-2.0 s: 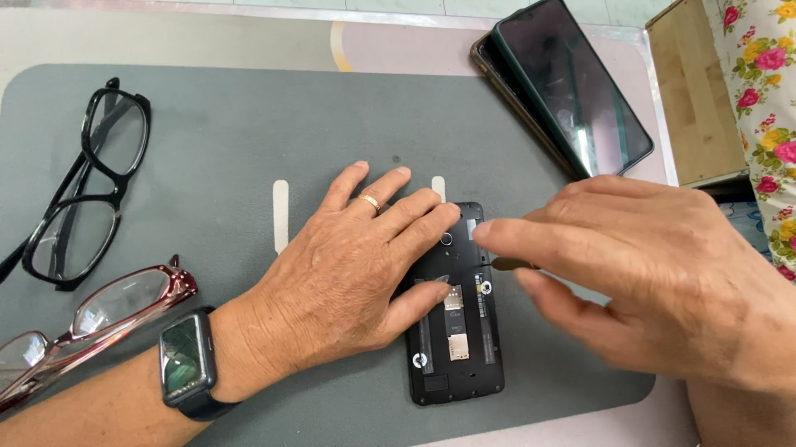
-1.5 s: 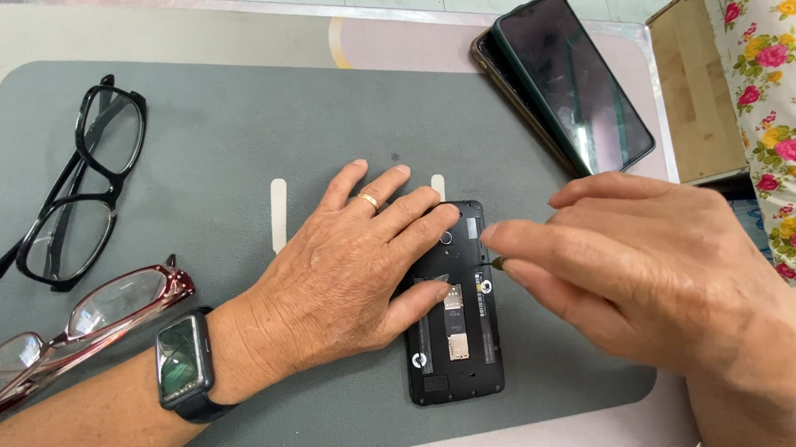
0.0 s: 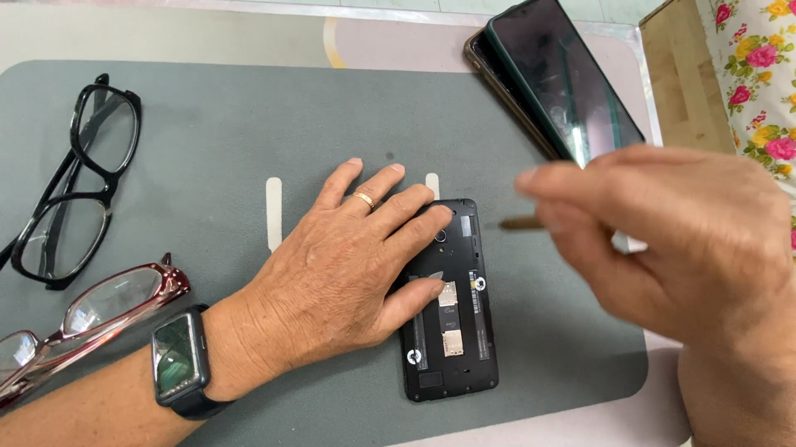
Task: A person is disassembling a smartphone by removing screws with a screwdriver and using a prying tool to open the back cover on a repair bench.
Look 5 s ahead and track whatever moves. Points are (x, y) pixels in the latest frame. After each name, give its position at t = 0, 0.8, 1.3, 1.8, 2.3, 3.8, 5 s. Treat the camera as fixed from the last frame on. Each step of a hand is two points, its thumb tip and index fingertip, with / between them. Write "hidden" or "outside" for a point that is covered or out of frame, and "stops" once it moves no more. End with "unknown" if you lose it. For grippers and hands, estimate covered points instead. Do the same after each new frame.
small brass-colored screwdriver: (525, 223) (509, 197) (511, 198) (507, 199) (494, 206) (542, 183) (545, 186)
right hand: (545, 192)/(523, 177) (531, 162)/(513, 152) (529, 161)/(515, 148) (538, 177)/(488, 155) (508, 184)/(477, 158) (500, 159)/(504, 132) (505, 158)/(505, 135)

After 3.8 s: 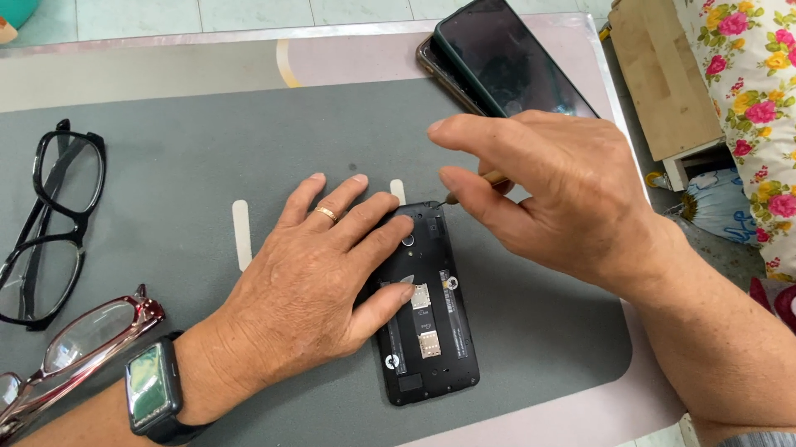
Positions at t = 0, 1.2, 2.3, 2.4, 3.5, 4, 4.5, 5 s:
small brass-colored screwdriver: (490, 179) (492, 182) (477, 188) (487, 183) (466, 198) (470, 195) (473, 192) (446, 207)
left hand: (407, 288)/(405, 223) (409, 288)/(407, 222) (410, 288)/(408, 223) (407, 288)/(407, 223) (410, 288)/(408, 223) (425, 321)/(429, 225) (425, 323)/(421, 235) (425, 321)/(417, 237)
right hand: (449, 160)/(445, 133) (453, 158)/(446, 136) (468, 191)/(421, 139) (442, 166)/(435, 137) (479, 197)/(425, 156) (453, 189)/(426, 164) (444, 181)/(424, 136) (452, 178)/(433, 158)

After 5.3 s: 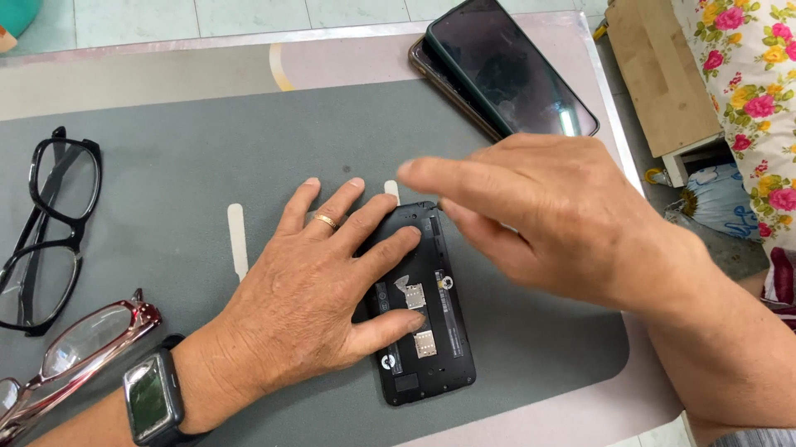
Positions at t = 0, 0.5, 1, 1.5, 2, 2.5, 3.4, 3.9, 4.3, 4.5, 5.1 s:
small brass-colored screwdriver: (438, 206) hidden hidden hidden hidden hidden (439, 207) (484, 176) (473, 188) (471, 189) (464, 192)
right hand: (460, 185)/(415, 174) (444, 179)/(435, 169) (435, 180)/(440, 179) (436, 178)/(422, 175) (483, 214)/(397, 211) (447, 189)/(425, 176) (451, 198)/(413, 168) (437, 181)/(442, 129) (424, 180)/(421, 150) (479, 206)/(397, 189) (448, 182)/(416, 147)

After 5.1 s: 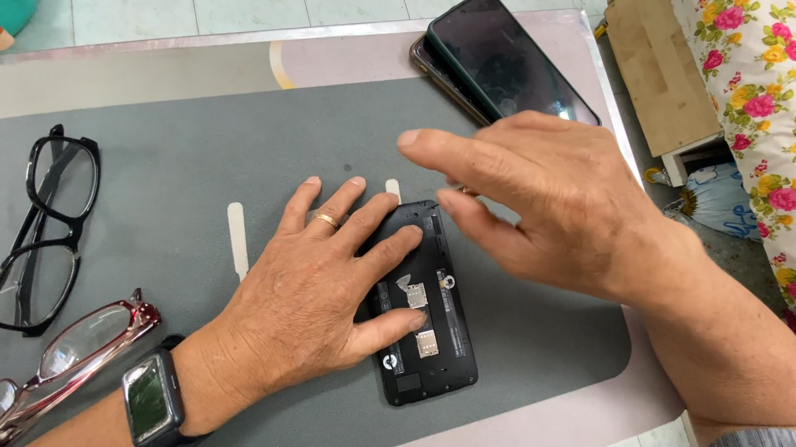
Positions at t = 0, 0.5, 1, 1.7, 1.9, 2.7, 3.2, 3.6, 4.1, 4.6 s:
small brass-colored screwdriver: (465, 190) (446, 202) (454, 201) (442, 206) (454, 197) (443, 203) stops
right hand: (449, 180)/(417, 145) (457, 187)/(423, 142) (464, 194)/(418, 143) (439, 172)/(436, 152) (436, 200)/(408, 147) (459, 187)/(424, 158) (466, 195)/(408, 172) (460, 158)/(424, 152) (471, 197)/(399, 190) (461, 184)/(425, 179)

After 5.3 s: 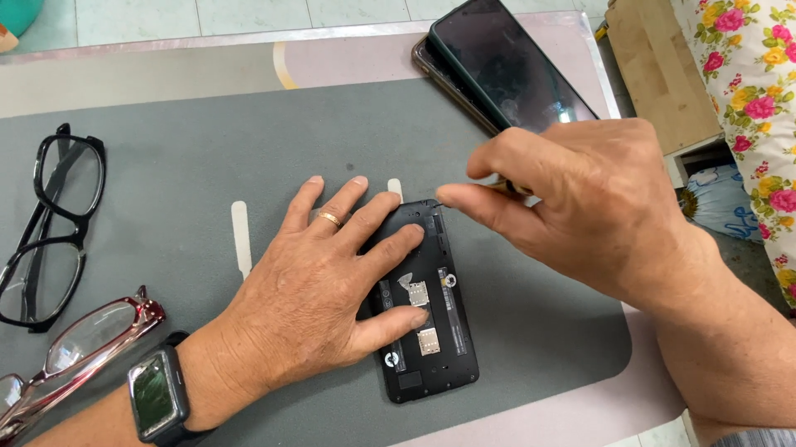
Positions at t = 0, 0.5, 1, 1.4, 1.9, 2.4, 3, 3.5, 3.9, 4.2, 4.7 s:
small brass-colored screwdriver: (500, 187) (470, 196) (464, 196) (454, 199) (486, 183) (463, 196) (485, 182) (453, 191) (453, 196) (461, 192) (491, 185)
right hand: (441, 191)/(494, 178) (464, 196)/(450, 178) (476, 200)/(416, 148) (465, 199)/(418, 160) (432, 187)/(442, 137) (453, 201)/(413, 151) (433, 162)/(432, 132) (426, 202)/(409, 143) (464, 186)/(416, 160) (472, 187)/(419, 145) (446, 172)/(439, 139)

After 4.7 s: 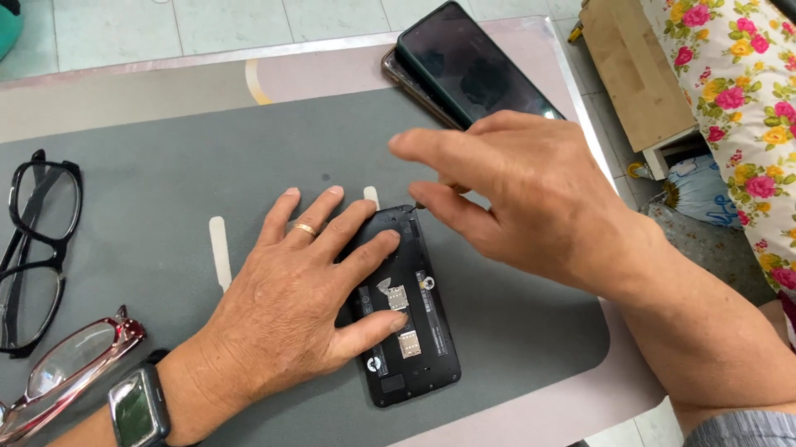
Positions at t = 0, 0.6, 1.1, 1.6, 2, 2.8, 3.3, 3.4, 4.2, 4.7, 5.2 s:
small brass-colored screwdriver: (455, 189) (425, 191) (435, 191) (438, 186) (439, 185) (438, 193) (423, 204) (443, 188) (451, 188) (447, 189) (418, 209)
left hand: (400, 318)/(386, 243) (397, 321)/(389, 243) (388, 274)/(342, 202) (380, 277)/(329, 220) (381, 283)/(330, 227) (382, 279)/(340, 220) stops
right hand: (413, 178)/(402, 147) (430, 185)/(389, 157) (449, 179)/(388, 146) (454, 183)/(391, 144) (441, 181)/(396, 142) (429, 173)/(395, 150) (437, 201)/(386, 182) (429, 189)/(397, 148) (399, 184)/(408, 159) (416, 179)/(403, 159) (419, 179)/(391, 175)

